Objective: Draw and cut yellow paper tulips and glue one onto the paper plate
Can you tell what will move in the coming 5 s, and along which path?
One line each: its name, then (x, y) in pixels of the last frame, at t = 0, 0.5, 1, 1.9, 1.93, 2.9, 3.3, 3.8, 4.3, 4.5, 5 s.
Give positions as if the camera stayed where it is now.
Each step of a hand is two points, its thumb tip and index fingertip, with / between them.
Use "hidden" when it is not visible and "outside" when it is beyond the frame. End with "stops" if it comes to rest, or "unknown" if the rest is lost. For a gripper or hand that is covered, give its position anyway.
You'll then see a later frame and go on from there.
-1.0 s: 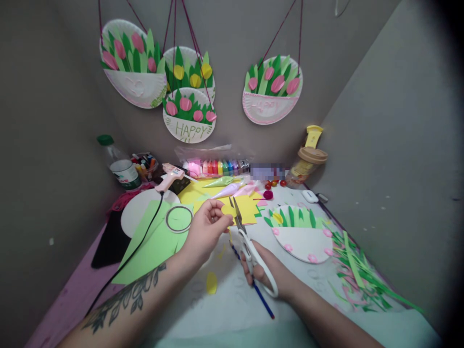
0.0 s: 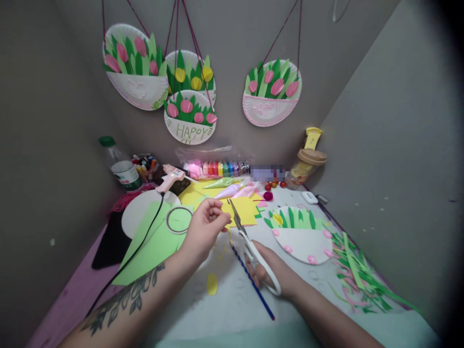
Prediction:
white-handled scissors: (247, 243) (247, 243) (246, 243) (246, 244) (246, 244) (251, 240) (255, 235) (249, 235) (248, 237) stops
small yellow paper cutout: (228, 226) (228, 226) (228, 226) (227, 225) (227, 225) (222, 206) (224, 207) (229, 218) (237, 227) (228, 222) (213, 284)
left hand: (232, 215)/(222, 208) (232, 215)/(223, 207) (231, 213)/(222, 208) (229, 212)/(220, 207) (228, 212)/(220, 207) (225, 207)/(223, 202) (226, 206)/(219, 206) (236, 221)/(226, 222) (242, 225)/(239, 230) (234, 226)/(228, 224) (214, 278)/(206, 289)
right hand: (246, 271)/(249, 262) (245, 268)/(250, 262) (247, 274)/(250, 263) (256, 278)/(252, 265) (256, 277)/(253, 265) (257, 268)/(258, 259) (253, 253)/(258, 249) (256, 246)/(261, 243) (255, 248)/(261, 244) stops

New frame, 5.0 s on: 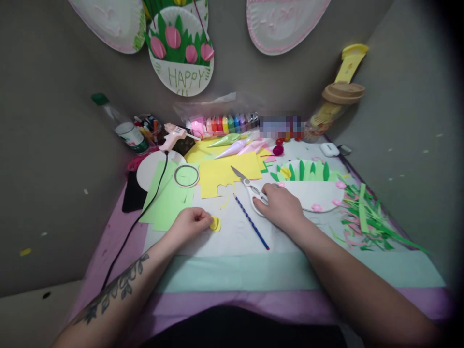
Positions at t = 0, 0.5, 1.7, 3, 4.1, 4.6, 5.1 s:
blue pencil: (251, 221) (251, 221) (251, 221) (242, 187) (238, 189) (238, 190) (242, 189)
left hand: (214, 219)/(208, 227) (206, 217)/(198, 226) (201, 188)/(200, 181) (205, 190)/(212, 188) stops
right hand: (257, 198)/(264, 196) (257, 197)/(263, 196) (252, 201)/(253, 197) (222, 186)/(227, 186) (221, 187)/(223, 190) (221, 191)/(225, 193) (224, 192)/(227, 193)

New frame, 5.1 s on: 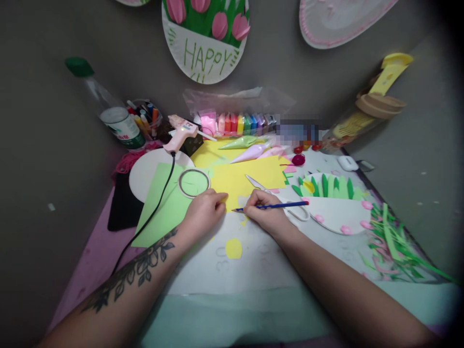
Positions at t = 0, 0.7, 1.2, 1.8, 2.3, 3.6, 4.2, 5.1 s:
right hand: (247, 208)/(252, 210) (243, 201)/(248, 205) (244, 199)/(249, 204) (248, 200)/(253, 203) (250, 204)/(257, 207) (248, 200)/(253, 203) (248, 206)/(255, 208) (244, 208)/(249, 209)

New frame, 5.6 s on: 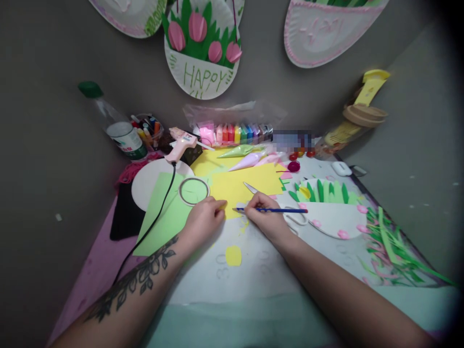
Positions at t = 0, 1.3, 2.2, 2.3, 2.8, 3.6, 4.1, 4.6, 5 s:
left hand: (220, 211)/(228, 206) (219, 211)/(227, 207) (107, 222)/(116, 204) (103, 222)/(114, 203) (109, 217)/(117, 210) (89, 252)/(121, 228) (93, 248)/(118, 227) (173, 231)/(179, 227) (213, 254)/(221, 228)

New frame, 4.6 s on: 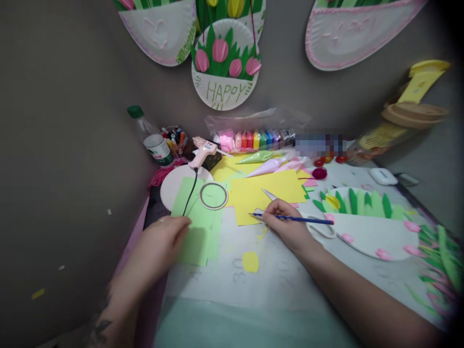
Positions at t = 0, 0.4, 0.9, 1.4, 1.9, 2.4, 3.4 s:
left hand: (195, 230)/(200, 228) (230, 256)/(238, 232) (234, 259)/(241, 234) (234, 258)/(241, 234) (233, 258)/(241, 234) (175, 217)/(180, 208) (150, 218)/(156, 202)

